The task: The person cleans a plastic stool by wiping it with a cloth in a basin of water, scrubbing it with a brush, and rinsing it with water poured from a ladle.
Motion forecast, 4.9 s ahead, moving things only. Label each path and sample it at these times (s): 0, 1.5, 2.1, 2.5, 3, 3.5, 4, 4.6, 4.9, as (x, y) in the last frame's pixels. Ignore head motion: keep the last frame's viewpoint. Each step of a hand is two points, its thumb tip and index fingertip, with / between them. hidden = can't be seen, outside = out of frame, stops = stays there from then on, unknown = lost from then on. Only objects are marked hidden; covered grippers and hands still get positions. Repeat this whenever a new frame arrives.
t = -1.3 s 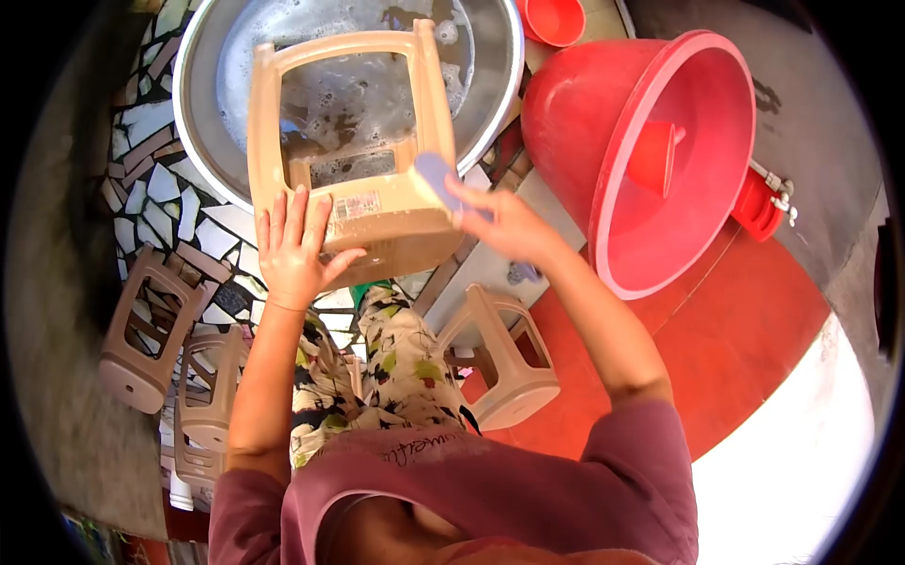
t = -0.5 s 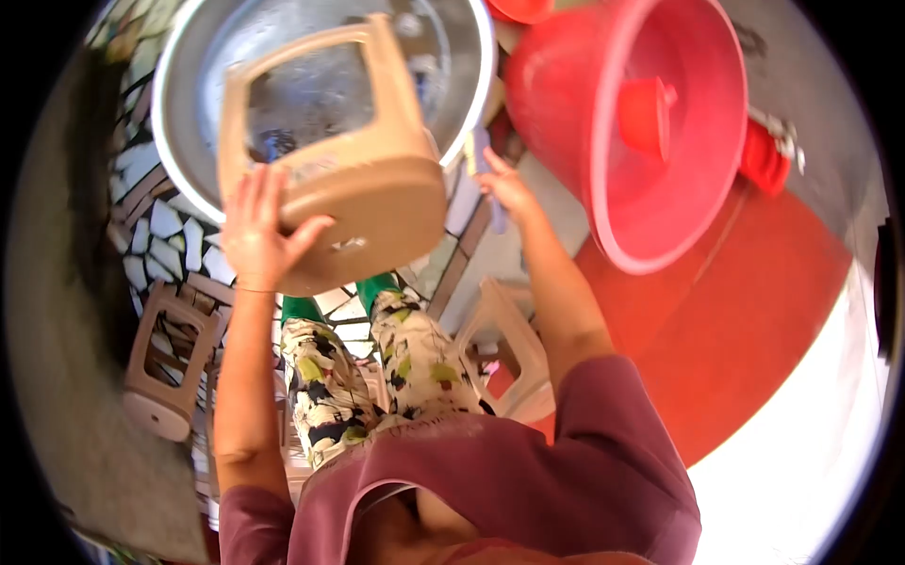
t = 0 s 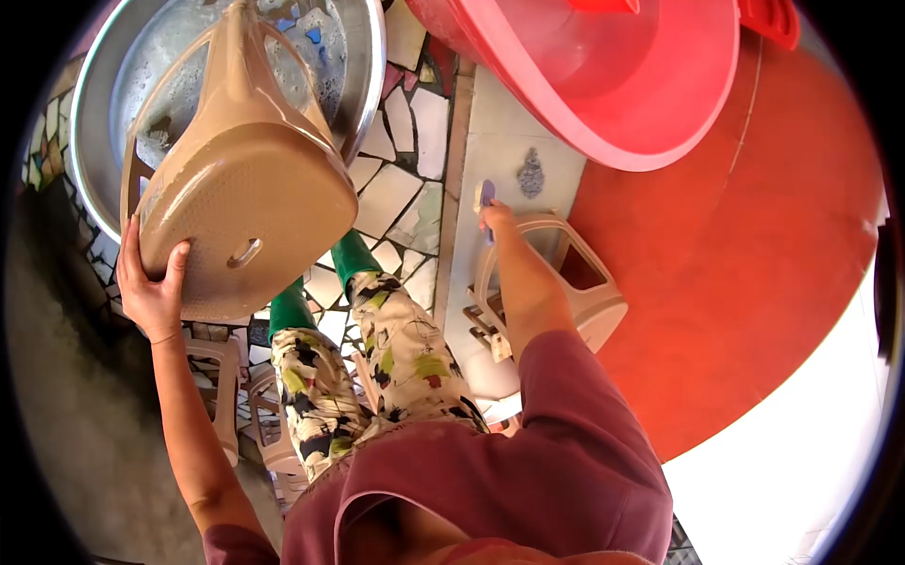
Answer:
beige plastic stool: (240, 177) (100, 230) (86, 261) (86, 271) (75, 303) (78, 322) (85, 393) (87, 358) (84, 358)
purple scrub brush: (485, 205) (515, 187) stops
red plastic ladle: (604, 6) (604, 6) (582, 15) (590, 138) (570, 115) (478, 93) (138, 432) (79, 360) (71, 395)
left hand: (181, 241)/(134, 217) (134, 240)/(96, 246) (105, 265)/(83, 279) (106, 271)/(87, 284) (89, 292)/(82, 301) (91, 324)/(95, 321) (80, 390)/(95, 380) (76, 360)/(92, 345) (70, 360)/(92, 345)
right hand: (480, 211)/(489, 198) (757, 184)/(746, 138) outside (618, 165)/(621, 160) (567, 194)/(625, 160) (470, 189)/(476, 192) outside/(280, 564) (166, 473)/(168, 454) (145, 486)/(132, 468)

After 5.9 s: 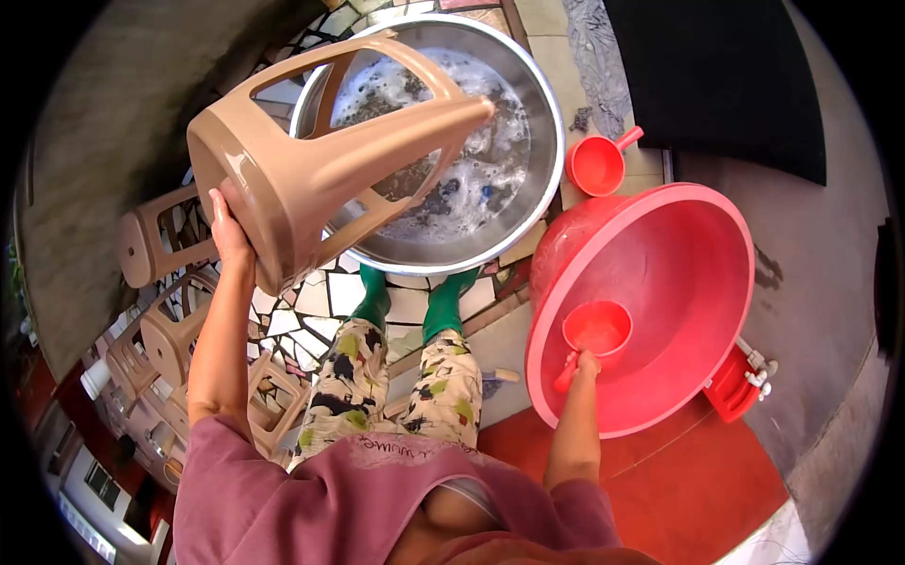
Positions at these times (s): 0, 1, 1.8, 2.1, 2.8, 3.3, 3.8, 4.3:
beige plastic stool: (318, 155) (296, 208) (321, 203) (325, 206) (335, 193) (296, 214) (291, 197) (310, 195)
red plastic ladle: (597, 329) (445, 245) (423, 259) (432, 272) (470, 307) (485, 327) (456, 290) (478, 218)
left hand: (212, 189)/(236, 184) (211, 257)/(231, 263) (235, 250)/(251, 245) (233, 243)/(250, 239) (319, 274)/(295, 260) (343, 251)/(311, 238) (211, 179)/(241, 187) (250, 143)/(267, 169)
right hand: (581, 341)/(576, 347) (446, 296)/(446, 303) (419, 315)/(418, 319) (420, 321)/(419, 323) (456, 352)/(455, 353) (470, 371)/(467, 372) (439, 338)/(440, 336) (458, 266)/(456, 269)

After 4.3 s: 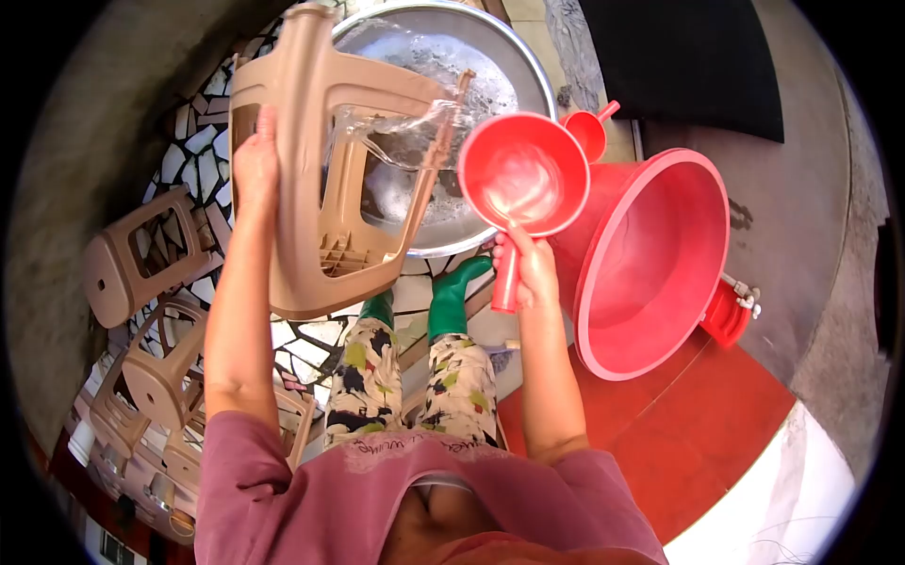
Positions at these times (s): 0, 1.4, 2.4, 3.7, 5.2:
beige plastic stool: (337, 167) (319, 165) (309, 196) (322, 206) (341, 227)
red plastic ladle: (523, 175) (358, 210) (589, 286) (422, 143) (584, 275)
left hand: (270, 108)/(280, 143) (271, 75)/(250, 87) (299, 257)/(264, 253) (352, 289)/(338, 275) (341, 320)/(333, 319)
right hand: (510, 222)/(503, 227) (382, 275)/(441, 229) (585, 307)/(597, 313) (450, 219)/(499, 151) (577, 298)/(574, 301)

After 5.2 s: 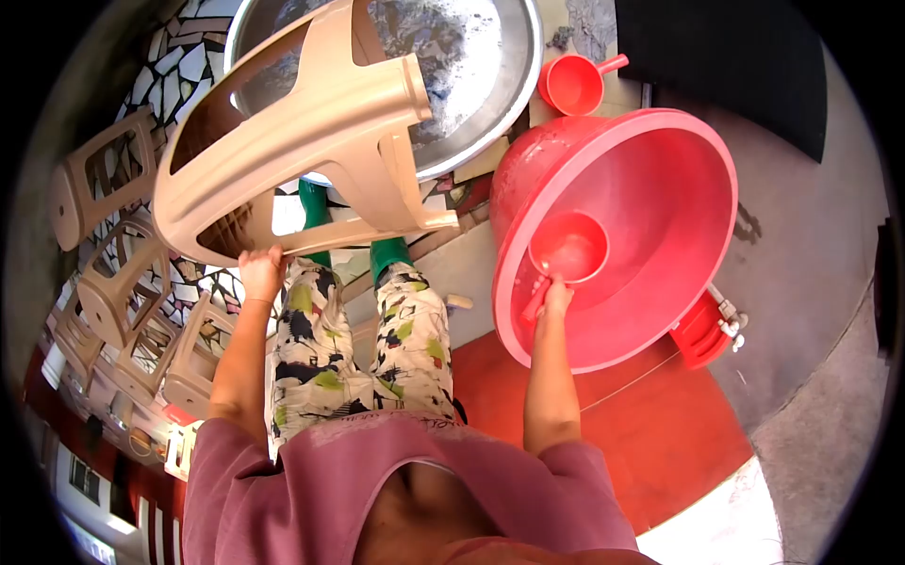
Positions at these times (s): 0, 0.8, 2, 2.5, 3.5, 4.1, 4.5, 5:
beige plastic stool: (297, 148) (290, 153) (326, 147) (331, 141) (226, 111) (159, 155) (158, 175) (154, 157)
red plastic ladle: (568, 249) (534, 189) (357, 133) (498, 134) outside outside outside (664, 146)
left hand: (283, 257)/(274, 255) (249, 216)/(250, 203) (256, 178)/(261, 169) (258, 178)/(262, 167) (318, 152)/(323, 151) (295, 226)/(301, 209) (105, 165)/(141, 159) (68, 244)/(108, 217)
right hand: (554, 273)/(551, 275) (521, 247)/(505, 248) (377, 181)/(387, 165) (483, 188)/(501, 179) (261, 2)/(263, 7) (199, 13)/(204, 25) (279, 75)/(262, 91) (605, 199)/(590, 191)

